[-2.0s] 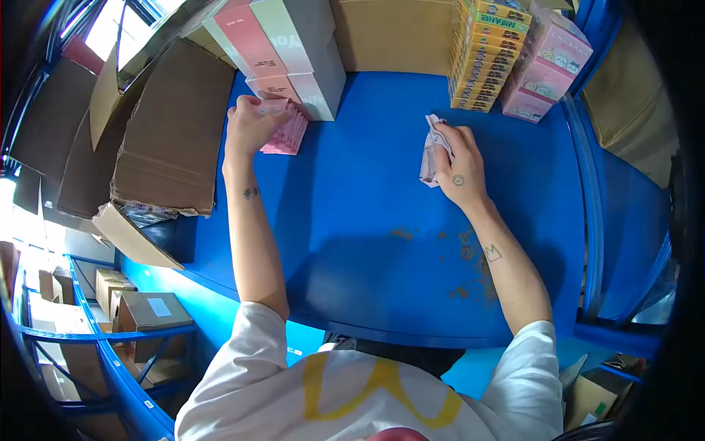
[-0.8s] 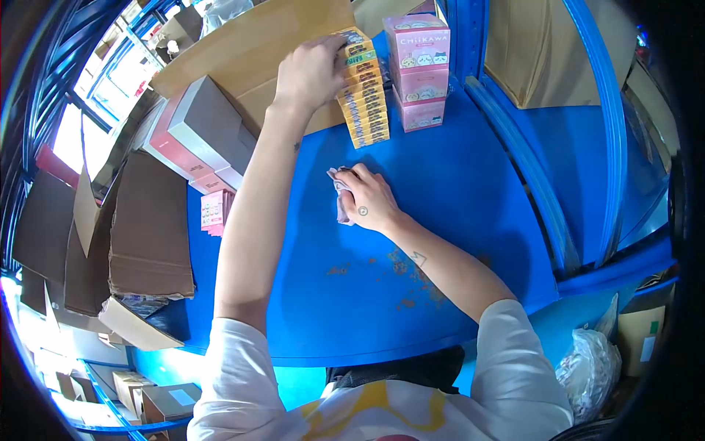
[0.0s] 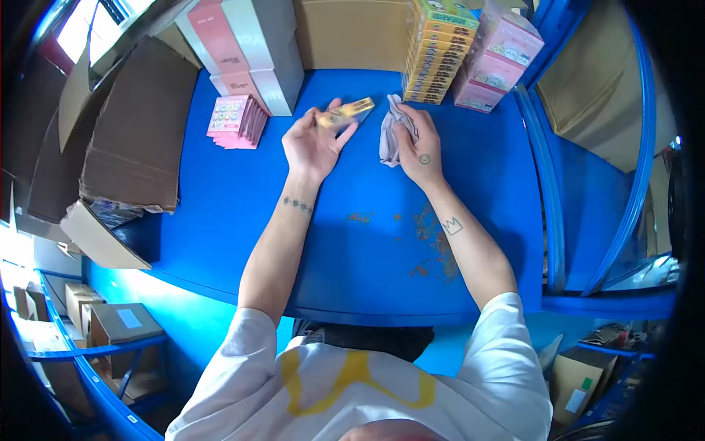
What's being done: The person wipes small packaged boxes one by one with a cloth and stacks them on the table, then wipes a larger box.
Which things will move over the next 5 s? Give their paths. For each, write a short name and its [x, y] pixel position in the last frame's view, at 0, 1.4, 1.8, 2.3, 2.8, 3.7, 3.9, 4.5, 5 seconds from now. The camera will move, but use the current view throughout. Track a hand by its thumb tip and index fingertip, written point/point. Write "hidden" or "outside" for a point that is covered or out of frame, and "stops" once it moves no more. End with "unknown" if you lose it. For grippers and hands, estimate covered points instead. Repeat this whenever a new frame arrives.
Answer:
pale lilac cloth: [391, 132] [378, 125] [389, 121] [415, 126] [382, 132] [404, 118] [391, 120] [411, 130] [407, 130]
small orange box with blue picture: [346, 112] [370, 142] [368, 137] [365, 129] [358, 128] [375, 138] [365, 138] [338, 93] [325, 80]
left hand: [318, 117]/[319, 99] [334, 111]/[378, 116] [324, 110]/[372, 114] [342, 111]/[363, 113] [342, 112]/[360, 107] [346, 114]/[379, 107] [339, 112]/[372, 107] [355, 96]/[326, 81] [364, 96]/[340, 81]
right hand: [397, 128]/[396, 110] [365, 134]/[361, 113] [388, 122]/[390, 106] [426, 111]/[418, 101] [386, 130]/[393, 109] [401, 131]/[403, 110] [394, 134]/[394, 116] [415, 124]/[420, 111] [411, 126]/[415, 112]

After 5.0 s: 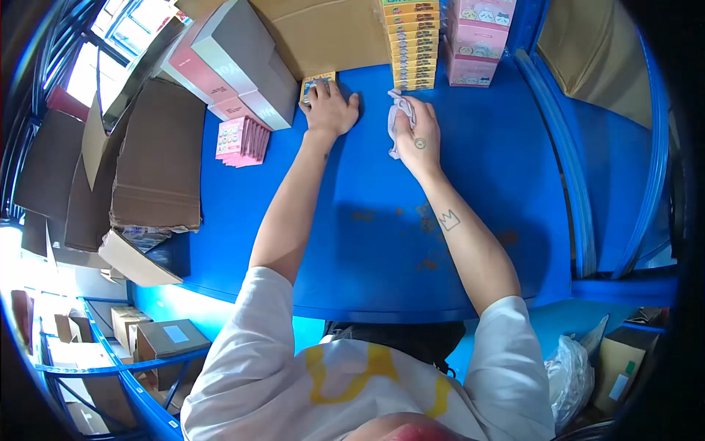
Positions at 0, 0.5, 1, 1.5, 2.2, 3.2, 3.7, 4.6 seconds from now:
pale lilac cloth: [398, 121] [393, 120] [396, 118] [383, 114] hidden [409, 117] [372, 123] [403, 120]
small green box: hidden outside [342, 41] [351, 133] [348, 144] [346, 143] [361, 137] [358, 133]
left hand: [354, 95]/[330, 86] [408, 11]/outside [337, 61]/[333, 36] [336, 140]/[342, 128] [334, 133]/[363, 120] [317, 132]/[351, 118] [327, 126]/[357, 118] [357, 129]/[353, 115]
right hand: [400, 116]/[402, 101] [398, 119]/[399, 103] [400, 115]/[401, 99] [379, 130]/[381, 98] [354, 141]/[351, 114] [412, 105]/[417, 93] [375, 121]/[374, 97] [402, 119]/[401, 101]

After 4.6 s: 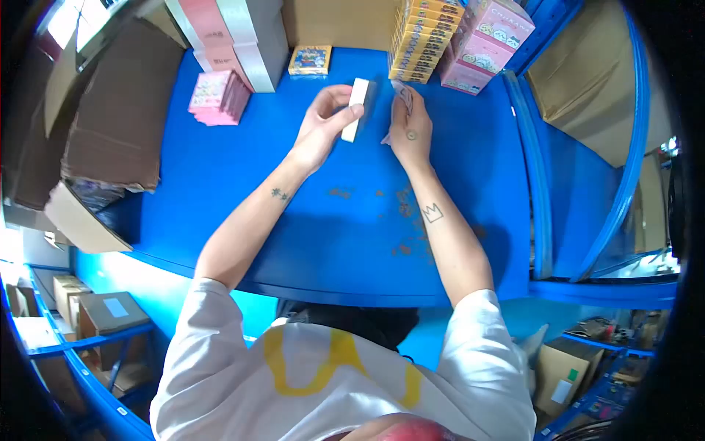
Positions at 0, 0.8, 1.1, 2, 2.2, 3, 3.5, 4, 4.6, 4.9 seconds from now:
pale lilac cloth: [399, 107] [392, 104] [392, 104] [390, 104] [388, 105] [389, 105] [404, 103] [316, 127] [396, 108] [410, 98]
small green box: [355, 109] [322, 48] [322, 47] [325, 47] [323, 48] [315, 55] [311, 59] stops
small orange box with purple picture: outside outside outside outside outside outside [337, 99] [366, 105] [355, 106] [351, 115]
left hand: [359, 105]/[354, 90] [333, 57]/[303, 46] [333, 54]/[300, 42] [334, 51]/[300, 41] [332, 48]/[305, 34] outside [306, 88]/[344, 83] [329, 104]/[364, 99] [327, 102]/[356, 97] [319, 105]/[345, 106]

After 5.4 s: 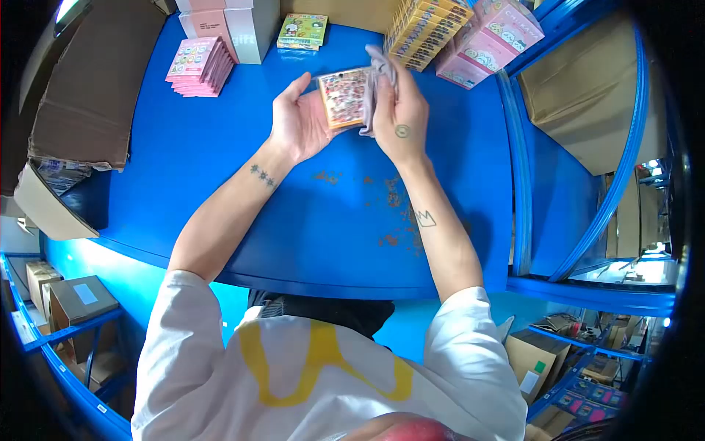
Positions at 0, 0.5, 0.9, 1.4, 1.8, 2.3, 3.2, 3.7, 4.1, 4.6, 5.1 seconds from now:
pale lilac cloth: [377, 84] [359, 79] [365, 82] [371, 87] [369, 88] [365, 91] stops
small orange box with purple picture: [346, 99] [348, 92] [381, 94] [331, 22] [320, 21] [320, 20] [321, 19] [321, 20] [321, 20] [323, 20] [326, 21]
left hand: [312, 76]/[354, 78] [332, 87]/[358, 75] [363, 102]/[371, 80] [330, 24]/[299, 5] [330, 30]/[297, 15] [326, 32]/[288, 9] [331, 30]/[295, 8] [324, 32]/[287, 8] [325, 31]/[288, 10] [327, 29]/[287, 9] [331, 26]/[288, 7]
right hand: [383, 83]/[385, 52] [365, 98]/[361, 65] [365, 107]/[379, 73] [367, 103]/[371, 77] stops

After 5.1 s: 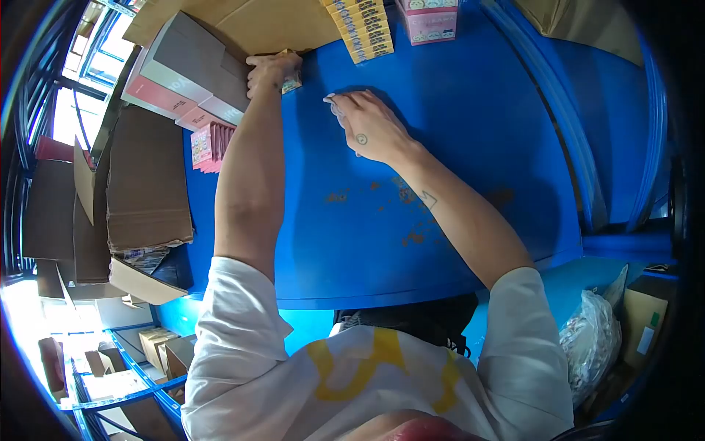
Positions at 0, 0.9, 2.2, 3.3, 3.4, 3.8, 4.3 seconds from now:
pale lilac cloth: [334, 108] [334, 110] [337, 113] [338, 106] [350, 88] [294, 118] [295, 119]
small orange box with purple picture: [285, 60] [281, 67] [274, 75] stops
small orange box with purple picture: hidden hidden outside [277, 81] [291, 116] [315, 129] [318, 121]
left hand: [295, 60]/[254, 66] [277, 86]/[274, 59] outside [264, 96]/[260, 87] [281, 126]/[282, 117] [292, 124]/[320, 109] [286, 124]/[311, 108]
right hand: [341, 117]/[333, 99] [340, 117]/[332, 101] [343, 119]/[332, 101] [341, 115]/[327, 93] [353, 94]/[346, 68] [311, 143]/[284, 123] [318, 134]/[292, 112]

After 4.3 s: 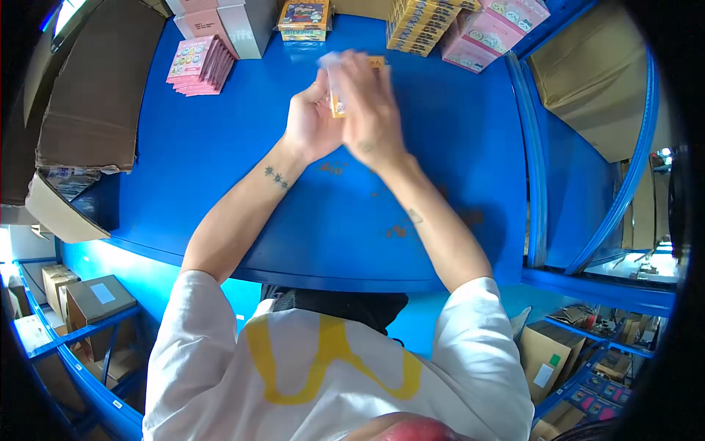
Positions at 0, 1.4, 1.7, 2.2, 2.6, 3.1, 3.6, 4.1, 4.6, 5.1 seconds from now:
pale lilac cloth: [333, 73] [339, 73] [372, 73] [373, 78] stops
small orange box with purple picture: [351, 86] [340, 101] [371, 104] [321, 7] stops
left hand: [315, 73]/[352, 70] [304, 72]/[352, 68] [362, 93]/[360, 83] [327, 3]/[294, 1] [332, 0]/[297, 6] [334, 4]/[301, 0] [336, 10]/[303, 4] [330, 15]/outside [331, 12]/outside outside
right hand: [345, 98]/[339, 65] [355, 95]/[344, 64] [374, 97]/[373, 66] [377, 90]/[376, 67] stops

